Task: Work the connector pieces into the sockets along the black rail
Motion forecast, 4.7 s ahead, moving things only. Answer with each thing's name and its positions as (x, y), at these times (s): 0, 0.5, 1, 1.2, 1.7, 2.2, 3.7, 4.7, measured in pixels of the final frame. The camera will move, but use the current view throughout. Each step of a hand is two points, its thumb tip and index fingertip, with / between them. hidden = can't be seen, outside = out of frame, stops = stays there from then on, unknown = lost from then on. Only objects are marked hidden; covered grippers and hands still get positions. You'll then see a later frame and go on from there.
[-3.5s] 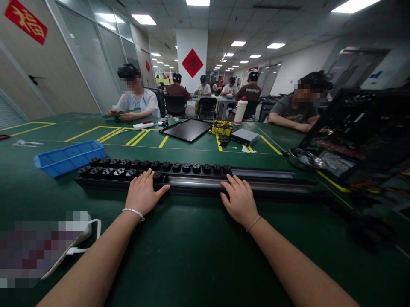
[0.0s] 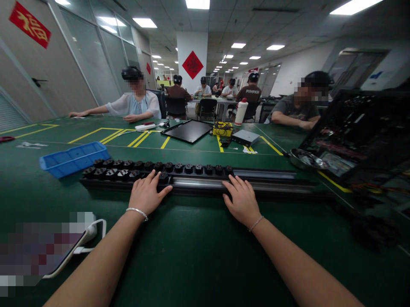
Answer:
left hand: (170, 186)/(159, 173) (170, 187)/(159, 173) (170, 187)/(160, 173) (170, 187)/(161, 173) (170, 187)/(161, 174) (170, 187)/(161, 174) (170, 186)/(162, 179) (171, 187)/(165, 185)

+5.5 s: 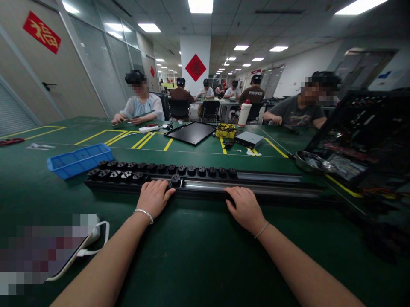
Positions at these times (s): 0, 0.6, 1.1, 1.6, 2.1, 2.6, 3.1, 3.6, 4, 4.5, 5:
left hand: (174, 189)/(167, 190) (181, 203)/(181, 188) (180, 181)/(173, 172) (179, 181)/(175, 176) (178, 183)/(177, 176) stops
right hand: (228, 200)/(224, 191) (228, 200)/(224, 192) (227, 200)/(224, 192) (227, 200)/(224, 191) (227, 200)/(224, 191) (228, 200)/(224, 191) (227, 200)/(224, 191) (227, 200)/(224, 191) (227, 200)/(224, 191) (228, 200)/(225, 191) (223, 189)/(226, 197)

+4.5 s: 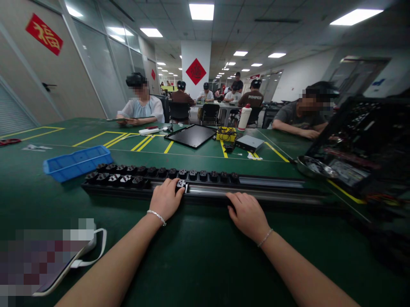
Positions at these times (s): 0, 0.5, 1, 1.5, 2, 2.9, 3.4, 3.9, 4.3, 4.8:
right hand: (230, 206)/(227, 196) (225, 194)/(228, 203) (226, 192)/(226, 196) (226, 192)/(225, 197) (226, 192)/(226, 197) (226, 192)/(225, 196) (221, 195)/(220, 197) stops

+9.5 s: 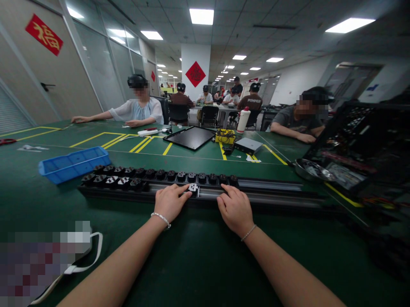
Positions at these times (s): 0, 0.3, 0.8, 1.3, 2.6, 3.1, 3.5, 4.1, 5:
left hand: (189, 192)/(189, 186) (189, 192)/(189, 186) (189, 192)/(189, 186) (190, 192)/(189, 186) (191, 200)/(189, 188) stops
right hand: (219, 198)/(219, 200) (220, 198)/(219, 200) (219, 198)/(219, 200) (217, 197)/(216, 195) (215, 205)/(219, 206) (199, 196)/(200, 185) (195, 195)/(195, 186) (196, 194)/(196, 186) (198, 195)/(197, 186)

